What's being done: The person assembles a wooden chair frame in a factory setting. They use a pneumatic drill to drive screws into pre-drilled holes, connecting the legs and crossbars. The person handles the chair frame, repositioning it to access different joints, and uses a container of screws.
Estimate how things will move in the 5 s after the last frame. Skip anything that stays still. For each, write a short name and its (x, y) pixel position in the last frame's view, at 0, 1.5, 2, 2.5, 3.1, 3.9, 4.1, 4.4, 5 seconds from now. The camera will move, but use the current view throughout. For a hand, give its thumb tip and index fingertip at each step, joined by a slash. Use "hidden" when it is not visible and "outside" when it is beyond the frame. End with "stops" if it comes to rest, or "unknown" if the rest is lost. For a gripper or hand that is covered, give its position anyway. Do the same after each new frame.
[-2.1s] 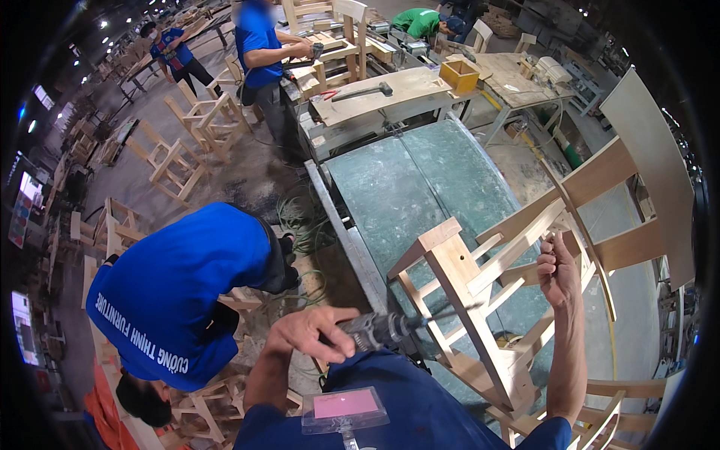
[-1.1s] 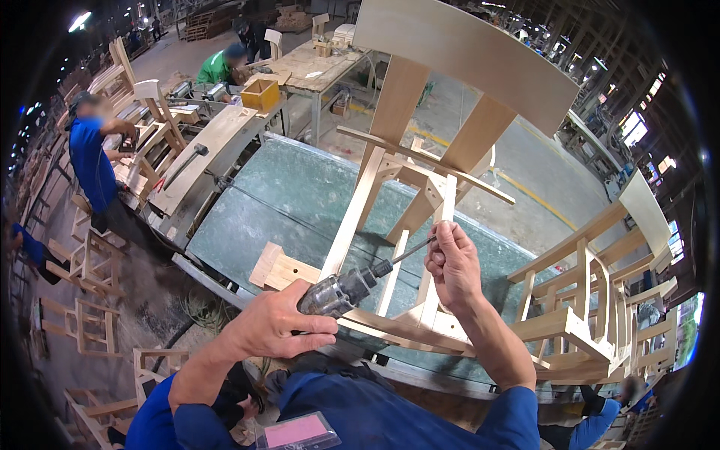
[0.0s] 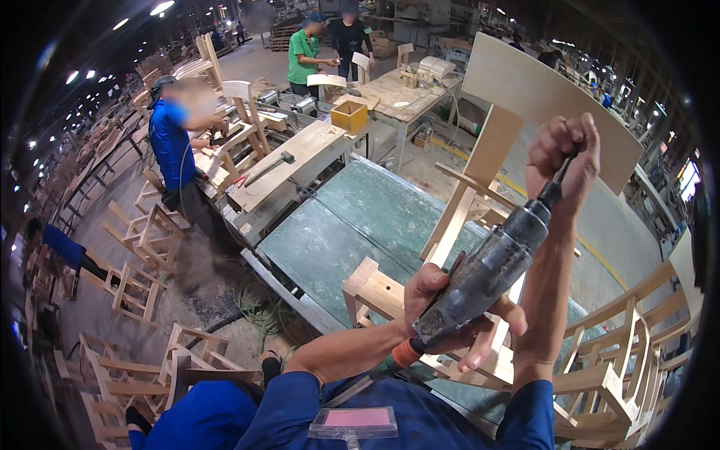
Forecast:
grey pneumatic drill: (486, 273) (403, 237) (500, 203) (491, 233) (483, 245) (480, 255) (483, 253) (482, 252) (482, 259)
wooden chair frame: (478, 236) (478, 236) (478, 236) (478, 236) (478, 236) (478, 236) (478, 236) (483, 272) (480, 279)
left hand: (442, 270)/(521, 264) (285, 228)/(374, 103) (529, 148)/(514, 165) (509, 183)/(498, 207) (496, 196)/(489, 223) (498, 207)/(487, 229) (502, 213)/(492, 232) (502, 219)/(491, 234) (501, 229)/(490, 239)
right hand: (586, 113)/(577, 139) (509, 255)/(506, 258) (478, 316)/(481, 314) (478, 332)/(481, 335) (477, 336)/(487, 341) (482, 374)/(478, 369) (456, 388)/(445, 395) (483, 380)/(466, 369) (469, 381)/(463, 365)

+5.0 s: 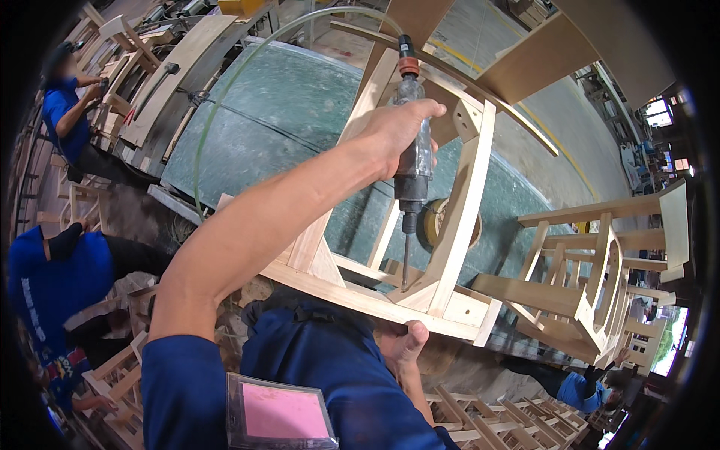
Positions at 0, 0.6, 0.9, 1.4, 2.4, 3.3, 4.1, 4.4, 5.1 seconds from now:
grey pneumatic drill: (414, 152) (413, 157) (419, 141) (342, 145) (145, 430) hidden (488, 147) (474, 147) (467, 147)
wooden chair frame: (414, 180) (418, 180) (419, 168) (424, 163) stops
left hand: (443, 107)/(426, 121) (441, 119)/(426, 130) (451, 102)/(446, 114) (390, 70)/(439, 99) unknown
right hand: (412, 324)/(405, 289) (410, 323)/(405, 292) (435, 310)/(416, 300) (400, 310)/(390, 300) (466, 260)/(435, 250) (408, 280)/(413, 271) (359, 266)/(363, 268) (359, 272)/(361, 270) (358, 275)/(360, 276)

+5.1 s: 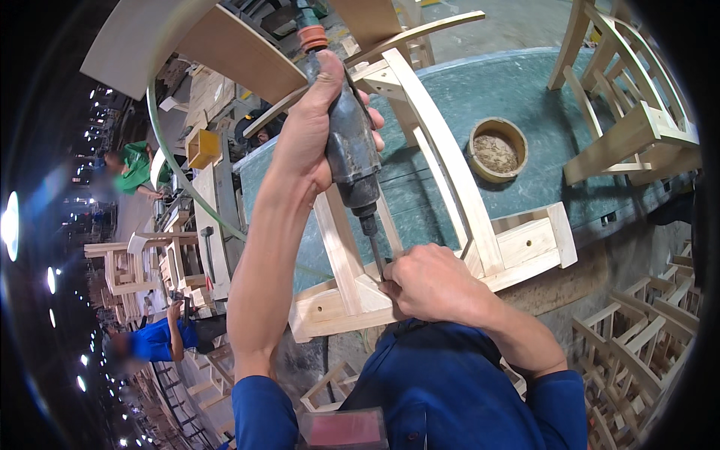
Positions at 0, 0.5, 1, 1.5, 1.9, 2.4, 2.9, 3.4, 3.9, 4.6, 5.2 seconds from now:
grey pneumatic drill: (350, 137) (344, 146) (351, 156) (366, 155) (364, 162) (363, 161) (372, 174) (221, 431) outside outside outside
wooden chair frame: (388, 157) (388, 157) (388, 157) (384, 159) (387, 158) (383, 155) (408, 137) stops
left hand: (326, 57)/(361, 99) (319, 54)/(351, 96) (346, 86)/(357, 121) (376, 99)/(379, 130) (378, 110)/(374, 134) (381, 115)/(379, 133) (394, 97)/(400, 119) (203, 443)/(187, 418) outside (369, 434)/(347, 434) outside/(335, 441)
right hand: (397, 289)/(404, 287) (391, 287)/(401, 284) (406, 354)/(399, 334) (389, 336)/(380, 308) (390, 336)/(385, 315) (394, 334)/(388, 309) (399, 326)/(398, 317) (366, 325)/(367, 323) (334, 400)/(340, 388) (351, 358)/(358, 358) (376, 332)/(381, 331)

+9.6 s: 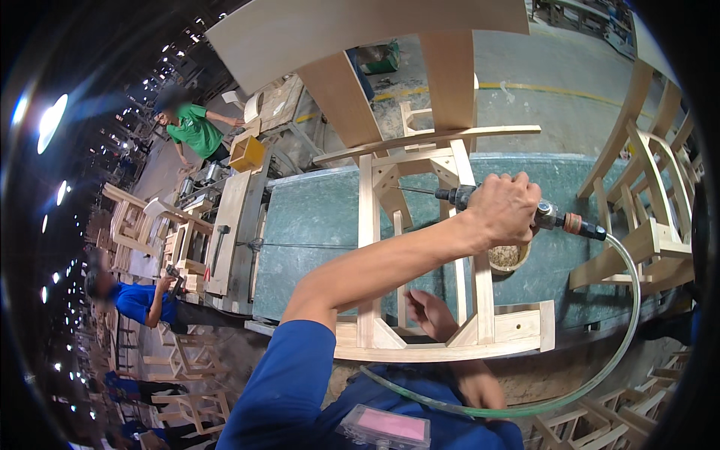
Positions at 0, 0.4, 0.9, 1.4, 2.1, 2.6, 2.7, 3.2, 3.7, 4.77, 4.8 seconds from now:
grey pneumatic drill: (506, 207) (486, 202) (482, 192) (483, 189) (473, 187) (519, 179) (464, 155) (365, 265) (397, 284) (325, 275) (301, 281)
wooden chair frame: (422, 219) (422, 219) (417, 216) (421, 212) (418, 208) (405, 222) stops
left hand: (519, 219)/(517, 200) (509, 213)/(506, 194) (504, 204)/(497, 185) (499, 198)/(496, 181) (488, 196)/(486, 179) (529, 196)/(516, 174) (510, 166)/(491, 153) (323, 226)/(383, 181) (354, 286)/(392, 239) (312, 337)/(318, 302) (303, 340)/(306, 305)
right hand: (412, 292)/(407, 300) (389, 223)/(369, 218) (378, 193)/(356, 198) (377, 195)/(359, 199) (377, 198)/(361, 199) (413, 235)/(401, 247) (418, 286)/(412, 294) (524, 300)/(457, 310) (491, 203)/(446, 238) (480, 225)/(468, 215) (498, 232)/(485, 224)

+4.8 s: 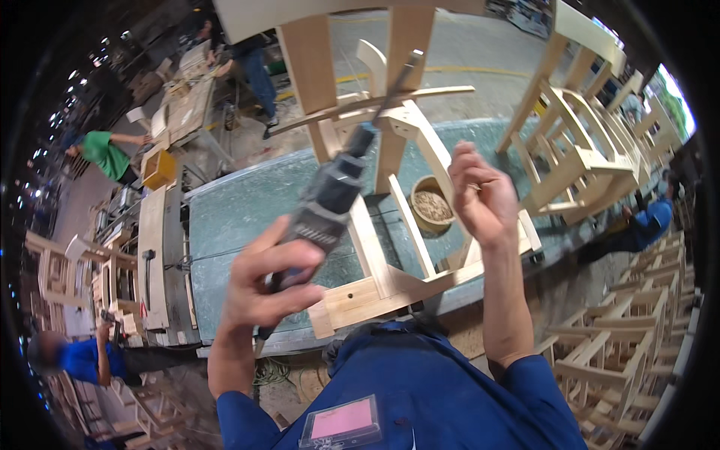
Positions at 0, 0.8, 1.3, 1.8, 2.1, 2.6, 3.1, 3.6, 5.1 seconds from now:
grey pneumatic drill: (318, 219) (247, 330) (257, 367) (254, 329) (256, 284) (342, 222) (398, 198) (377, 201) (363, 154)
wooden chair frame: (388, 174) (388, 174) (388, 174) (388, 174) (388, 174) (388, 174) (388, 174) (388, 174) (411, 165)
handful of small screws: (457, 187) hidden hidden hidden hidden hidden (501, 104) (467, 114) hidden
left hand: (331, 294)/(331, 246) (256, 338)/(248, 327) (270, 381)/(260, 372) (280, 345)/(269, 331) (288, 321)/(279, 301) (351, 274)/(363, 258) (382, 243)/(411, 233) (372, 247)/(400, 232) (364, 191)/(366, 181)
right hand: (477, 158)/(469, 151) (394, 311)/(399, 307) (391, 276)/(393, 277) (425, 311)/(426, 303) (482, 335)/(478, 320) (611, 205)/(605, 195) (515, 87)/(496, 92) (474, 98)/(471, 106) (435, 110)/(426, 134)

